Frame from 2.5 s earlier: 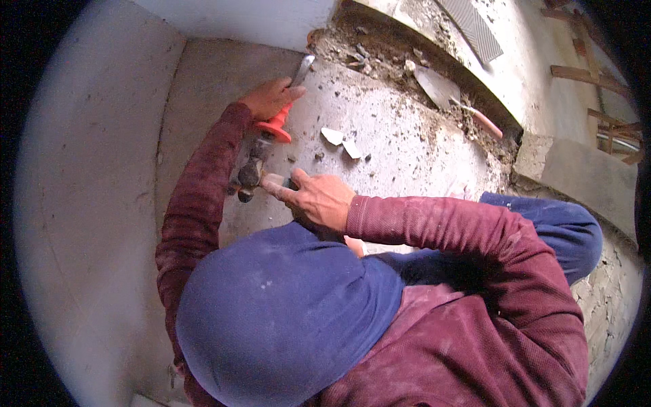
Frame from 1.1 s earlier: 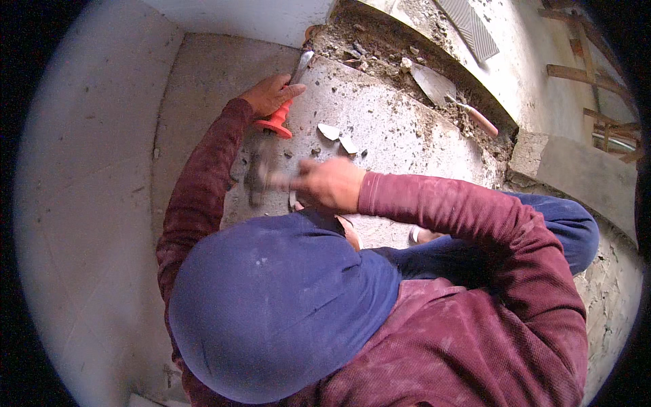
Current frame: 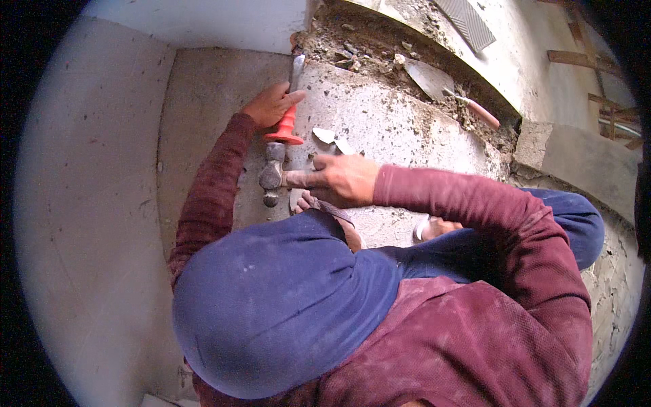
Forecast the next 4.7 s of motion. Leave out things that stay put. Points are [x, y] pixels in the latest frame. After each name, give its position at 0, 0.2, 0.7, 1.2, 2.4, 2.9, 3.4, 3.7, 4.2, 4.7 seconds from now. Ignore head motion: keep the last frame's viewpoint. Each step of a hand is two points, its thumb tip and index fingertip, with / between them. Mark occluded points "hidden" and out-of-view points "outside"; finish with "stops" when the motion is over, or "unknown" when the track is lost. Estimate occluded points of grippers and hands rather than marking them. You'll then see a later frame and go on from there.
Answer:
chisel with red guarded handle: [290, 106] [291, 112] [286, 109] [289, 104] [281, 101] [304, 112] [293, 105] [288, 105] [297, 109] [290, 99]
ball-peen hammer with wooden handle: [310, 180] [313, 192] [314, 193] [306, 181] [312, 172] [367, 169] [484, 127] [479, 142] [465, 144] [340, 196]
left hand: [306, 96]/[287, 100] [304, 100]/[288, 104] [302, 98]/[282, 98] [301, 93]/[283, 96] [294, 89]/[276, 99] [313, 97]/[300, 103] [290, 88]/[297, 98] [285, 80]/[294, 95] [292, 87]/[303, 99] [298, 84]/[290, 98]
right hand: [320, 192]/[288, 179] [325, 203]/[291, 190] [320, 203]/[289, 191] [309, 200]/[278, 178] [319, 182]/[283, 167] [375, 181]/[343, 174] [485, 137]/[476, 126] [484, 151]/[472, 141] [474, 159]/[450, 137] [352, 211]/[319, 198]

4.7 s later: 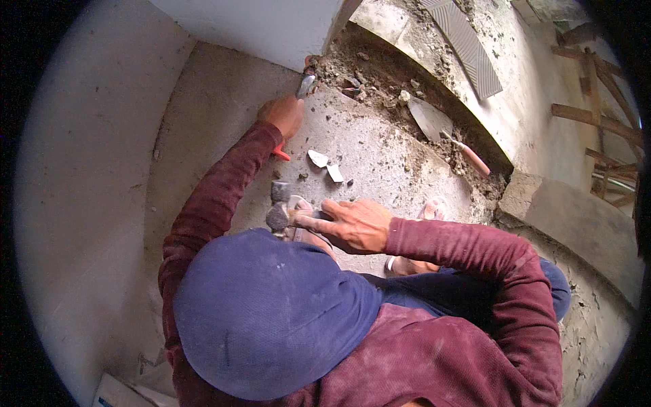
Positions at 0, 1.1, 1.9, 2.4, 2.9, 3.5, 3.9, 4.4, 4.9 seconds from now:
chisel with red guarded handle: [291, 116] [286, 114] [298, 117] [307, 146] [307, 119] [348, 104] [355, 88] [349, 78] [353, 94]
ball-peen hammer with wooden handle: [321, 221] [303, 211] [454, 184] [466, 172] [466, 180] [467, 162] [458, 143] [472, 129] [475, 142]
left hand: [301, 104]/[291, 115] [301, 100]/[289, 103] [305, 109]/[307, 115] [317, 136]/[315, 143] [304, 98]/[310, 105] [346, 78]/[348, 94] [345, 64]/[355, 80] [334, 62]/[337, 69] [346, 66]/[354, 80]
right hand: [331, 237]/[301, 220] [305, 226]/[280, 206] [458, 196]/[434, 183] [472, 184]/[458, 164] [470, 190]/[457, 170] [468, 141]/[451, 131] [475, 119]/[457, 113] [492, 108]/[463, 98] [488, 128]/[469, 117]

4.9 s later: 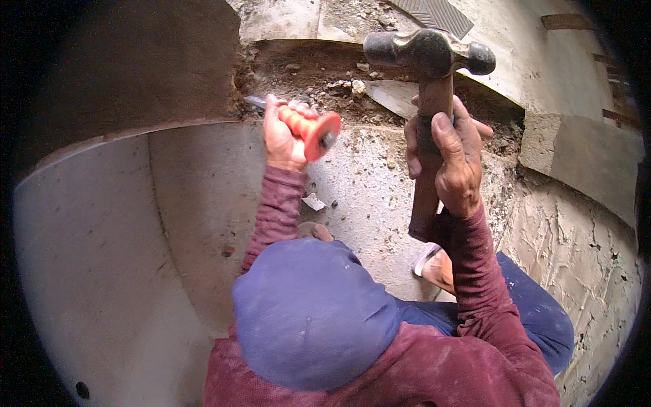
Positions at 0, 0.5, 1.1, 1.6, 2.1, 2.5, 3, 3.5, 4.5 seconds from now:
chisel with red guarded handle: [293, 120] [280, 112] [260, 107] [239, 117] [302, 141] [262, 204] [256, 209] [253, 213] [272, 197]
ball-peen hammer with wooden handle: [431, 137] [379, 214] [301, 358] [280, 287] [400, 222] [377, 316] [365, 325] [355, 294] [370, 286]
left hand: [271, 95]/[286, 106] [284, 83]/[288, 89] [274, 75]/[278, 77] [278, 86]/[282, 81] [319, 104]/[320, 110] [249, 138]/[271, 146] [242, 137]/[261, 156] [239, 136]/[253, 156] [248, 133]/[269, 145]
right hand: [441, 113]/[418, 100] [408, 134]/[390, 117] [416, 204]/[389, 160] [343, 166]/[342, 149] [397, 132]/[394, 130] [409, 165]/[393, 157] [370, 234]/[360, 214] [344, 250]/[329, 240] [349, 232]/[343, 222]

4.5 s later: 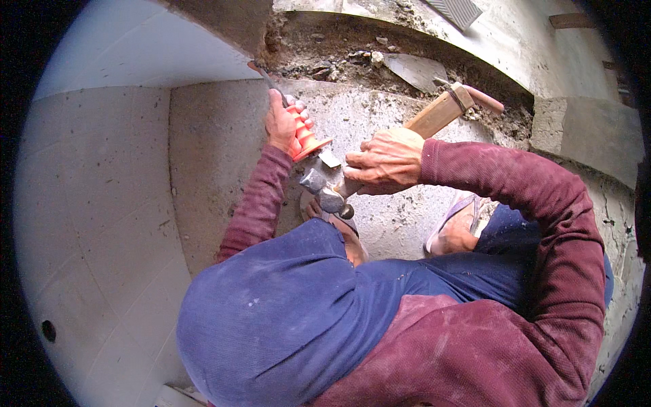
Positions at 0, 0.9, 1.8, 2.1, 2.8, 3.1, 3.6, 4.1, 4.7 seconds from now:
chisel with red guarded handle: [293, 116] [290, 109] [308, 122] [309, 154] [297, 164] stops
ball-peen hammer with wooden handle: [397, 148] [410, 139] [456, 127] [455, 129] [467, 116] stops
long narrow tile strip with ridged back: [454, 8] [454, 8] [454, 8] [454, 8] outside outside outside outside outside
left hand: [271, 88]/[290, 101] [266, 77]/[285, 89] [314, 120]/[303, 127] [316, 152]/[300, 140] [366, 132]/[364, 116] [356, 127]/[340, 106] [307, 86]/[294, 81] [288, 82]/[264, 85] [276, 76]/[239, 81]
right hand: [364, 184]/[358, 172] [384, 194]/[374, 178] [417, 175]/[412, 160] [429, 155]/[415, 145] [437, 6]/[438, 7] [373, 60]/[374, 56] [296, 33]/[307, 25] [269, 38]/[294, 11] [274, 20]/[285, 15]

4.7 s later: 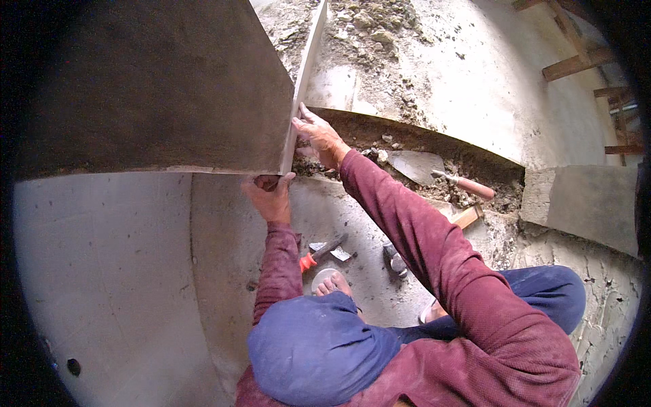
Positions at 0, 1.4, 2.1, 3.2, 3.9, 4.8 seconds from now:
long narrow tile strip with ridged back: [303, 81] [297, 126] hidden [307, 72] [320, 77] [371, 107]
right hand: [292, 118]/[301, 106] [301, 107]/[297, 110] [300, 112]/[297, 113] [279, 133]/[296, 118] [273, 139]/[290, 117] [350, 145]/[340, 137]

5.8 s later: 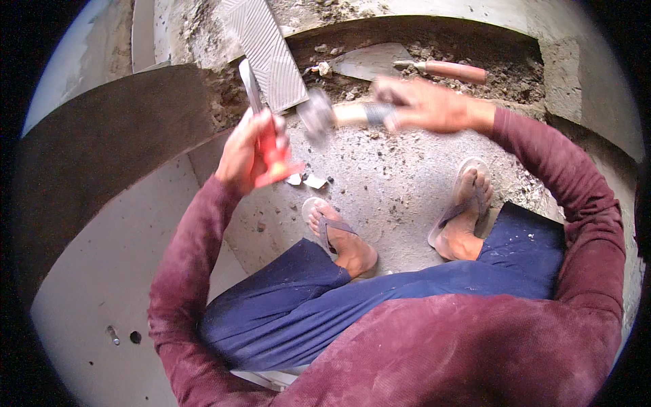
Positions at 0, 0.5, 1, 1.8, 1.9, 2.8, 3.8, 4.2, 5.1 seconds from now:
chisel with red guarded handle: [264, 130] [251, 65] [244, 63] [246, 50] [247, 48] [240, 42] [278, 59] [254, 70] [231, 71]
ball-peen hammer with wooden handle: [392, 114] [389, 42] [374, 51] [361, 60] [375, 44] [336, 71] [375, 65] [368, 72] [330, 93]
left hand: [262, 114]/[271, 116] [223, 56]/[244, 53] [256, 51]/[265, 56] [242, 41]/[249, 41] [219, 43]/[244, 42] [219, 34]/[234, 38] [257, 51]/[270, 50] [216, 71]/[242, 64] [206, 74]/[213, 70]
right hand: [388, 130]/[386, 105] outside outside/[354, 11] [332, 28]/[344, 31] [344, 14]/[356, 19] [307, 55]/[309, 44] [349, 47]/[355, 50] [342, 56]/[352, 58] [313, 77]/[321, 76]

